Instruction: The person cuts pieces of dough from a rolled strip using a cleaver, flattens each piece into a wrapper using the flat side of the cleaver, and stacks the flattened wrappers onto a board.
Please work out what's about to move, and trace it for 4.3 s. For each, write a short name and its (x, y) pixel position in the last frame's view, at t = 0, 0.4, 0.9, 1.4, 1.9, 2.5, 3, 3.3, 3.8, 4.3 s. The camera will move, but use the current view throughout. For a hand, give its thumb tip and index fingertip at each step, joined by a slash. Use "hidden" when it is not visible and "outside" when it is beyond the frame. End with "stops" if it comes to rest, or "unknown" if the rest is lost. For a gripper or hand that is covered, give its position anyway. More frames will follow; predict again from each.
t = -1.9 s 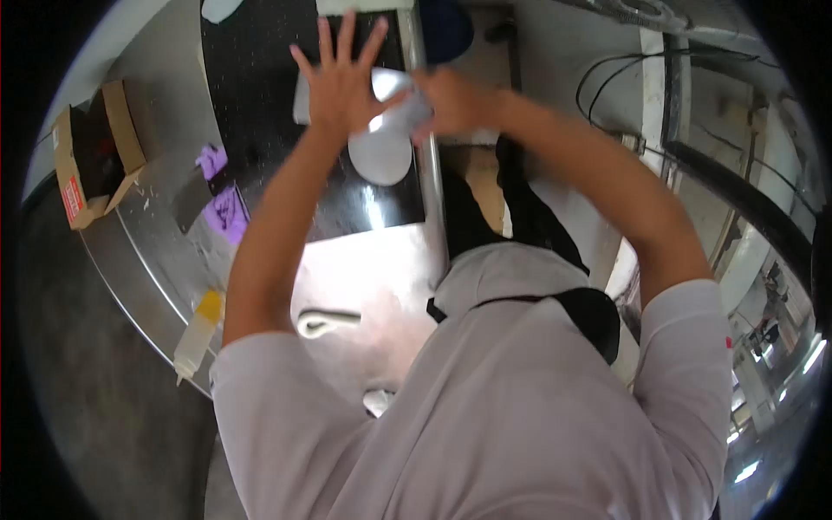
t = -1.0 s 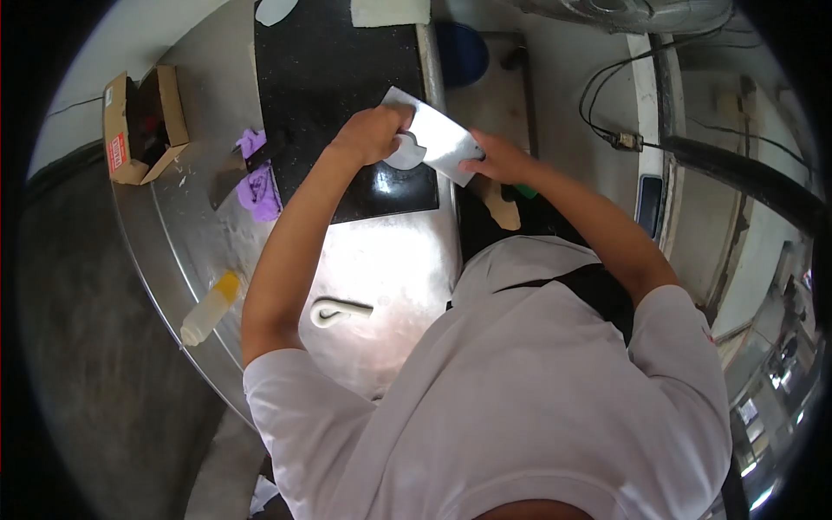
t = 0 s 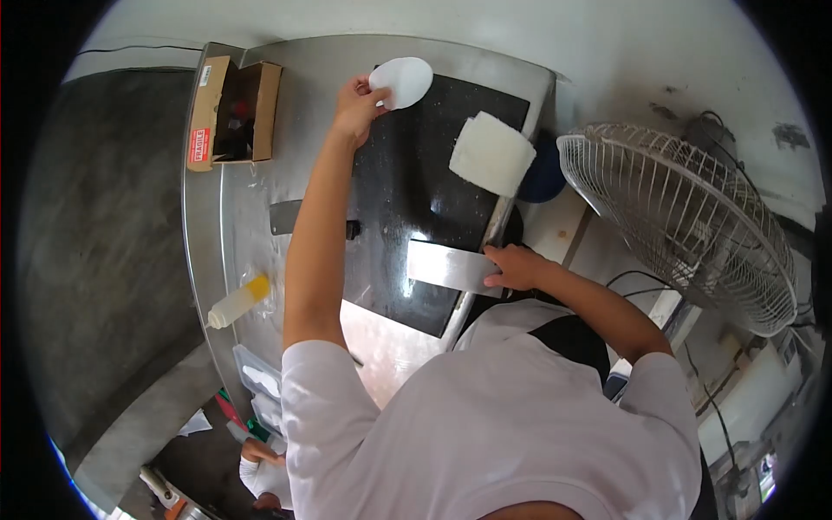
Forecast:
green-handled steel cleaver: (455, 268) (451, 261) (449, 252) (452, 252) (455, 253) (396, 315) (357, 360) (357, 356) (520, 263) (519, 164)
round white dough wrapper: (402, 82) (395, 87) (398, 86) (393, 87) (366, 144) hidden hidden hidden hidden hidden
stack of white dough wrappers: (393, 90) (393, 90) (398, 87) (393, 88) (368, 143) stops
white dough piece / wrapper: hidden hidden hidden hidden hidden hidden hidden (359, 360) (447, 276) hidden
left hand: (389, 90)/(381, 82) (370, 104)/(353, 100) (390, 91)/(368, 79) (382, 93)/(377, 92) (336, 174)/(327, 171) (356, 369)/(345, 369) (356, 372)/(349, 374) (350, 371)/(347, 374) (432, 283)/(433, 262) (472, 271)/(445, 232)
right hand: (488, 284)/(490, 259) (488, 275)/(494, 255) (482, 273)/(494, 254) (487, 273)/(496, 251) (488, 277)/(492, 251) (423, 328)/(421, 307) (376, 359)/(368, 350) (383, 362)/(377, 346) (520, 308)/(531, 295) (520, 201)/(526, 200)

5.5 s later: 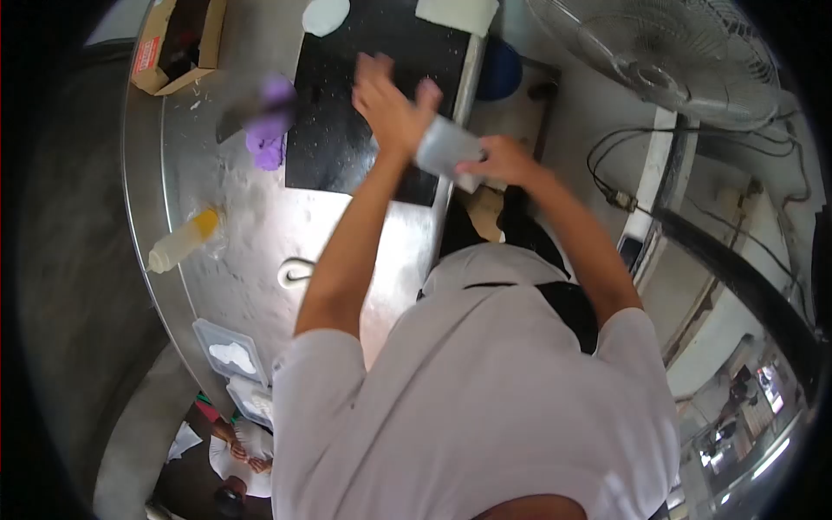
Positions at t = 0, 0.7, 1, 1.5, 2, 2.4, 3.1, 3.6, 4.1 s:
green-handled steel cleaver: (445, 149) (416, 135) (414, 122) (421, 136) (430, 134) (421, 123) (424, 88) (431, 99) (426, 121)
left hand: (433, 97)/(386, 66) (450, 144)/(442, 85) (447, 136)/(453, 73) (456, 146)/(464, 87) (467, 139)/(465, 78) (461, 122)/(444, 61) (461, 90)/(436, 33) (468, 100)/(448, 41) (459, 120)/(464, 63)
right hand: (463, 166)/(479, 154) (448, 172)/(463, 136) (441, 171)/(457, 135) (446, 178)/(466, 144) (459, 171)/(473, 131) (463, 156)/(459, 115) (468, 116)/(461, 76) (473, 128)/(467, 89) (453, 157)/(463, 117)

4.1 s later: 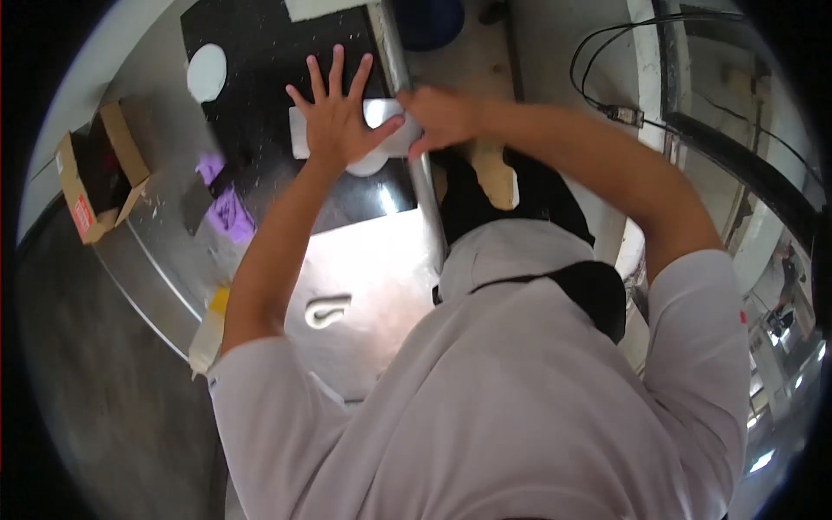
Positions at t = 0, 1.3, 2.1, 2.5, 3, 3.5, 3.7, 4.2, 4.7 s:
green-handled steel cleaver: (364, 129) (414, 205) (361, 114) (339, 67) (330, 67) (332, 73) (329, 75) (338, 113) (355, 293)
stack of white dough wrappers: (207, 73) (207, 73) (207, 73) (207, 73) (213, 73) (195, 130) (248, 202) (274, 220) (274, 220)
rolled strip of white dough: (326, 311) (326, 311) (326, 311) hidden hidden hidden hidden (305, 312) (345, 319)
white dough piece / wrapper: (367, 157) (353, 160) (207, 80) (214, 76) (218, 74) (202, 129) (253, 201) (276, 217) hidden
left hand: (399, 109)/(370, 45) (336, 149)/(335, 139) (197, 73)/(183, 68) (201, 80)/(185, 83) (211, 81)/(198, 97) (188, 138)/(185, 139) (240, 211)/(237, 209) (302, 284)/(296, 301) (381, 327)/(370, 333)
right hand: (412, 152)/(405, 100) (461, 228)/(457, 195) (418, 104)/(412, 86) (398, 51)/(395, 36) (388, 49)/(383, 33) (389, 55)/(377, 42) (385, 58)/(372, 45) (396, 99)/(372, 81) (387, 278)/(374, 266)

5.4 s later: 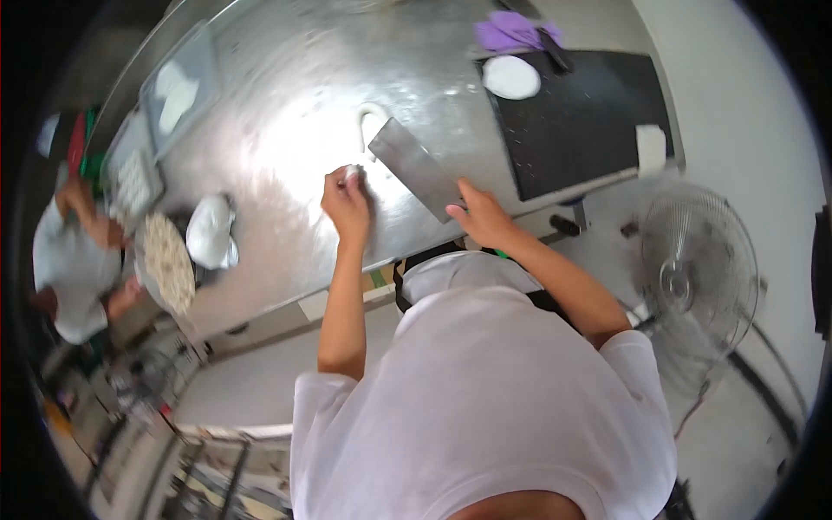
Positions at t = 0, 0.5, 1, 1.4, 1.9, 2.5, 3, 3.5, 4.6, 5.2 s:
green-handled steel cleaver: (417, 169) (625, 221) (664, 188) (663, 161) (650, 205) (567, 182) (572, 167) (569, 173) (593, 168) (602, 155)
white dough piece / wrapper: (351, 173) (564, 165) (566, 167) stops
left hand: (358, 171)/(354, 168) (567, 163)/(576, 158) (596, 183)/(605, 151) (605, 193)/(606, 145) (640, 159)/(630, 117) (590, 188)/(605, 144) (586, 184)/(612, 152) (576, 197)/(613, 175) (603, 188)/(631, 154) (611, 173)/(634, 139)
right hand: (454, 207)/(463, 192) (603, 248)/(606, 246) (657, 214)/(648, 211) (653, 176)/(642, 186) (643, 222)/(629, 235) (563, 210)/(574, 202) (563, 205)/(581, 192) (558, 205)/(584, 197) (585, 208)/(602, 194) (598, 196)/(618, 176)

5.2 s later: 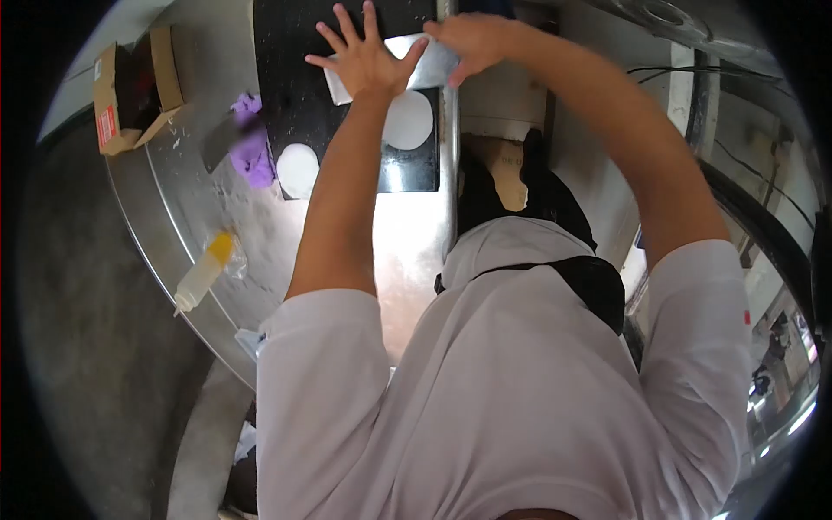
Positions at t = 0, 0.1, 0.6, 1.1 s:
green-handled steel cleaver: (397, 68) (407, 89) (413, 87) (404, 85)
left hand: (430, 51)/(375, 7) (442, 70)/(392, 21) (448, 64)/(402, 12) (437, 85)/(429, 22)
right hand: (459, 86)/(436, 40) (468, 112)/(447, 64) (467, 112)/(455, 64) (442, 132)/(452, 82)

